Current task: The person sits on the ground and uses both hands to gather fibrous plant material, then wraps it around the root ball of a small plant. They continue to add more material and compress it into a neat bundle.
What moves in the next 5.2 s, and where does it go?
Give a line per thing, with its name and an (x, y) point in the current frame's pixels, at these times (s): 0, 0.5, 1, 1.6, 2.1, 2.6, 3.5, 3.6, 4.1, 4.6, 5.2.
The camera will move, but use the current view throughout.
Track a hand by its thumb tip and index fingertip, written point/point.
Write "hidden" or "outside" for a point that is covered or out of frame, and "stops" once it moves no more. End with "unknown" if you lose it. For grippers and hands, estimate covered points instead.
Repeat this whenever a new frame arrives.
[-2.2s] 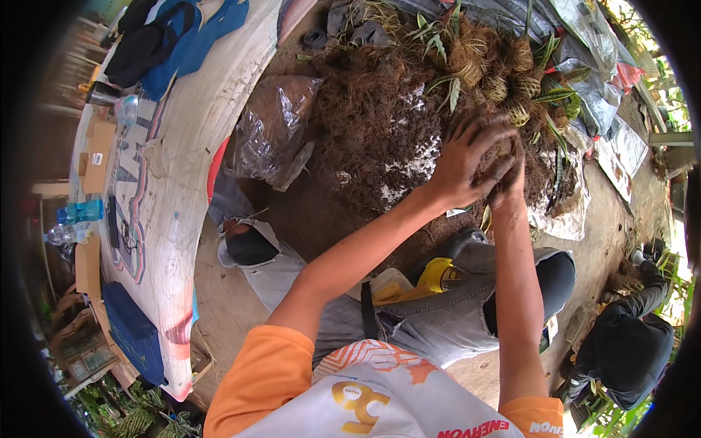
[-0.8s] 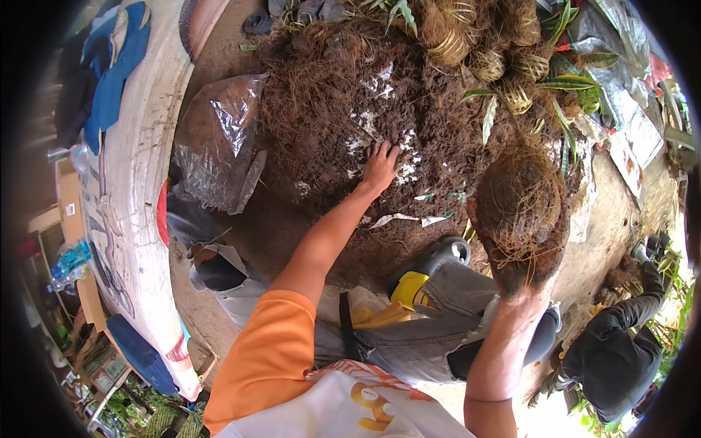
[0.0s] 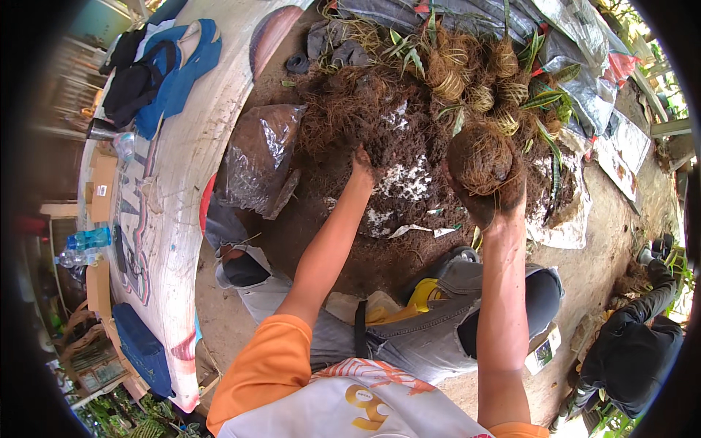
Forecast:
small plant with soil root ball: (482, 159) (486, 159) (467, 157) (474, 162) (472, 156) (472, 164) (486, 164) (486, 163) (488, 156) (457, 151) (479, 158)
handful of dark soil: (367, 155) (372, 129) (421, 93) hidden hidden hidden hidden hidden hidden hidden hidden
left hand: (367, 139)/(378, 134) (382, 106)/(404, 100) (393, 62)/(422, 66) (494, 130)/(495, 119) (490, 110)/(502, 107) (491, 138)/(491, 126) (503, 161)/(532, 136) (508, 151)/(537, 118) (519, 157)/(535, 117) (542, 124)/(567, 73) (501, 152)/(505, 105)
right hand: (509, 147)/(486, 132) (514, 147)/(492, 128) (504, 141)/(475, 121) (500, 138)/(475, 118) (500, 129)/(475, 108) (493, 132)/(470, 114) (496, 128)/(472, 107) (500, 126)/(480, 104) (511, 129)/(483, 102) (493, 126)/(459, 102) (497, 126)/(474, 104)

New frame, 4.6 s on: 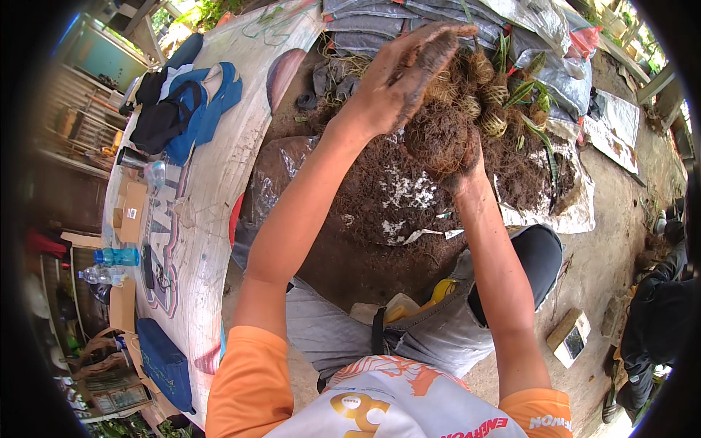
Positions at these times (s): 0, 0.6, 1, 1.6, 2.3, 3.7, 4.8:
small plant with soil root ball: (439, 139) (452, 136) (449, 140) (446, 142) (454, 143) (442, 140) (439, 156)
left hand: (444, 70)/(477, 43) (453, 115)/(453, 85) (459, 138)/(459, 118) (460, 145)/(464, 116) (464, 145)/(474, 109) (429, 115)/(425, 103) (446, 155)/(447, 142)
right hand: (463, 112)/(433, 101) (467, 113)/(446, 100) (469, 121)/(451, 110) (467, 122)/(448, 111) (473, 116)/(448, 103) (457, 115)/(439, 109) (459, 130)/(438, 125)

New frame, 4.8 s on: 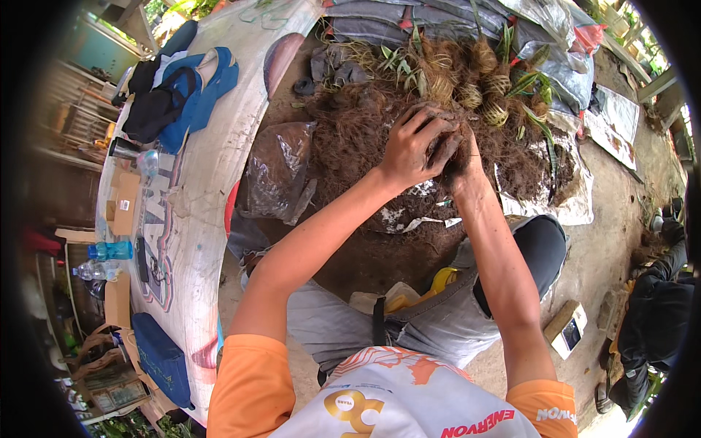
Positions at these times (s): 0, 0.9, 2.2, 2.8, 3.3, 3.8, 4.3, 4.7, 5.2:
small plant with soil root ball: (442, 141) (435, 143) (421, 127) (430, 137) (423, 136) (429, 148) (440, 138) (420, 135) (427, 138)
left hand: (451, 141)/(451, 127) (432, 151)/(446, 135) (390, 107)/(406, 102) (420, 120)/(414, 121) (430, 124)/(416, 116) (442, 166)/(454, 135) (456, 150)/(447, 107) (410, 109)/(410, 100) (403, 114)/(403, 108)
right hand: (463, 116)/(441, 110) (452, 117)/(428, 115) (449, 102)/(432, 97) (439, 111)/(432, 104) (443, 116)/(430, 112) (458, 118)/(428, 113) (463, 107)/(440, 105) (427, 109)/(435, 97) (448, 117)/(419, 111)

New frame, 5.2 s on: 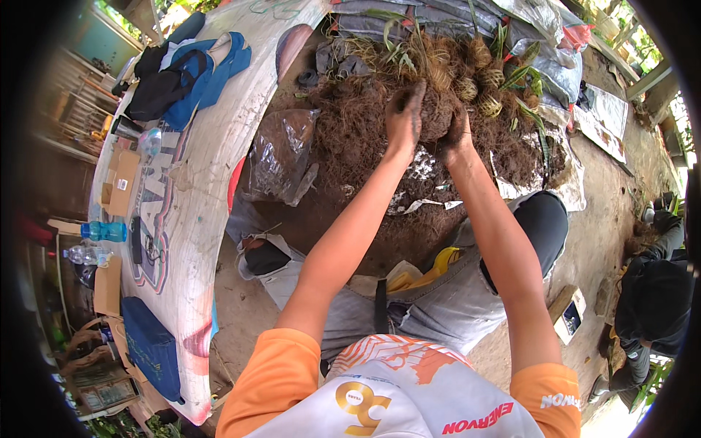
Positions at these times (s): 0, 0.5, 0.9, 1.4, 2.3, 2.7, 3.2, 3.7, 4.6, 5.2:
small plant with soil root ball: (434, 113) (439, 114) (435, 116) (436, 110) (431, 109) (432, 99) (435, 106) (440, 105) (442, 102) (450, 108)
left hand: (415, 87)/(412, 87) (438, 89)/(424, 82) (426, 86)/(408, 92) (421, 85)/(399, 85) (440, 95)/(409, 87) (444, 86)/(427, 76) (422, 76)/(410, 62) (438, 92)/(419, 66) (435, 81)/(425, 77) (443, 91)/(433, 81)
right hand: (452, 95)/(426, 90) (457, 94)/(432, 84) (462, 99)/(439, 93) (463, 90)/(446, 86) (449, 97)/(436, 95) (452, 87)/(441, 81) (449, 91)/(430, 85) (446, 93)/(432, 88) (453, 84)/(440, 81) (460, 103)/(447, 98)

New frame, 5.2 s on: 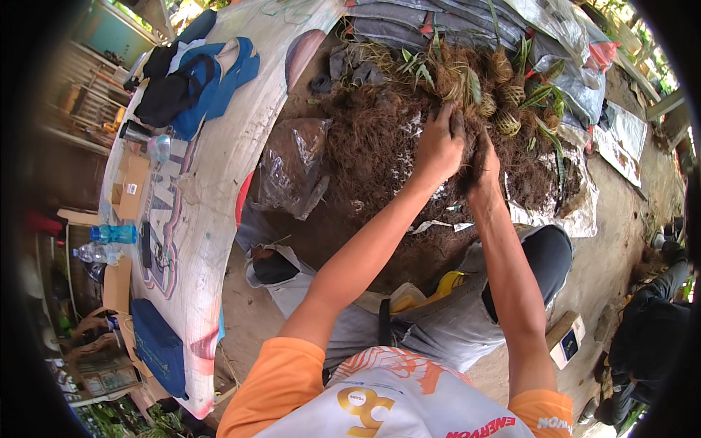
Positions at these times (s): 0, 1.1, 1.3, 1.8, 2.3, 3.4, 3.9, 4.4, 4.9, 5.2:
small plant with soil root ball: (466, 136) (444, 134) (431, 137) (432, 138) (430, 139) (432, 127) (432, 130) (449, 127) (447, 126) (454, 126)
bunch of golden coconut fiber: hidden hidden hidden hidden hidden (273, 192) (320, 146) (379, 112) (385, 128) (393, 127)
clear plastic bag of fiber: (292, 165) (304, 157) (287, 168) (299, 156) (294, 161) (294, 167) stops
left hand: (460, 119)/(450, 105) (297, 171)/(309, 170) (295, 166)/(292, 163) (289, 161)/(269, 152) (297, 169)/(284, 152) (257, 186)/(256, 184) (299, 133)/(293, 131) (386, 123)/(388, 113) (378, 134)/(382, 130) (401, 135)/(410, 133)
right hand: (477, 130)/(463, 121) (462, 117)/(441, 111) (462, 120)/(442, 114) (448, 119)/(429, 116) (447, 121)/(429, 120) (452, 112)/(433, 108) (455, 107)/(427, 103) (472, 115)/(448, 104) (473, 110)/(445, 100) (482, 111)/(452, 101)

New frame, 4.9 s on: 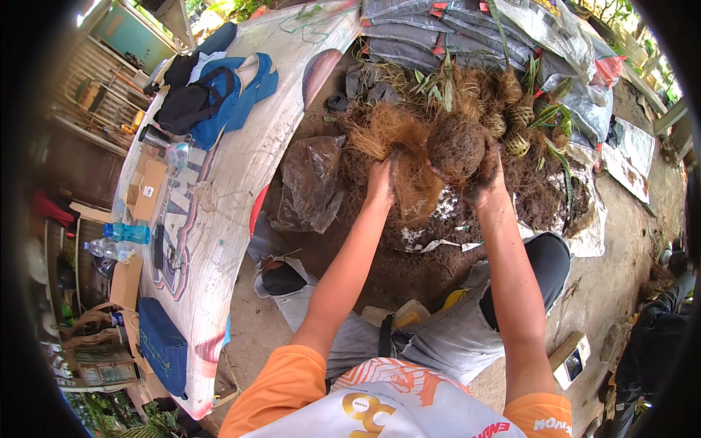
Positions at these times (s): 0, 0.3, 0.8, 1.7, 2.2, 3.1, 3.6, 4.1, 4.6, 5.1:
small plant with soil root ball: (457, 148) (464, 147) (474, 144) (484, 148) (475, 150) (410, 113) (416, 118) (440, 138) (445, 140) (435, 145)
bunch of golden coconut fiber: (399, 148) (405, 148) (401, 150) (439, 158) (441, 146) (396, 132) (392, 125) (415, 133) stops
left hand: (392, 154)/(397, 150) (413, 156)/(422, 154) (414, 162)/(421, 156) (433, 194)/(450, 182) (452, 172)/(443, 159) (379, 105)/(407, 94) (387, 116)/(411, 110) (424, 146)/(427, 144) (426, 148)/(423, 146) (435, 146)/(418, 126)
right hand: (482, 132)/(455, 122) (491, 133)/(463, 124) (502, 130)/(477, 118) (502, 136)/(476, 126) (493, 137)/(473, 128) (516, 120)/(501, 111) (406, 163)/(427, 140) (451, 136)/(467, 118) (456, 136)/(468, 117) (452, 148)/(452, 117)

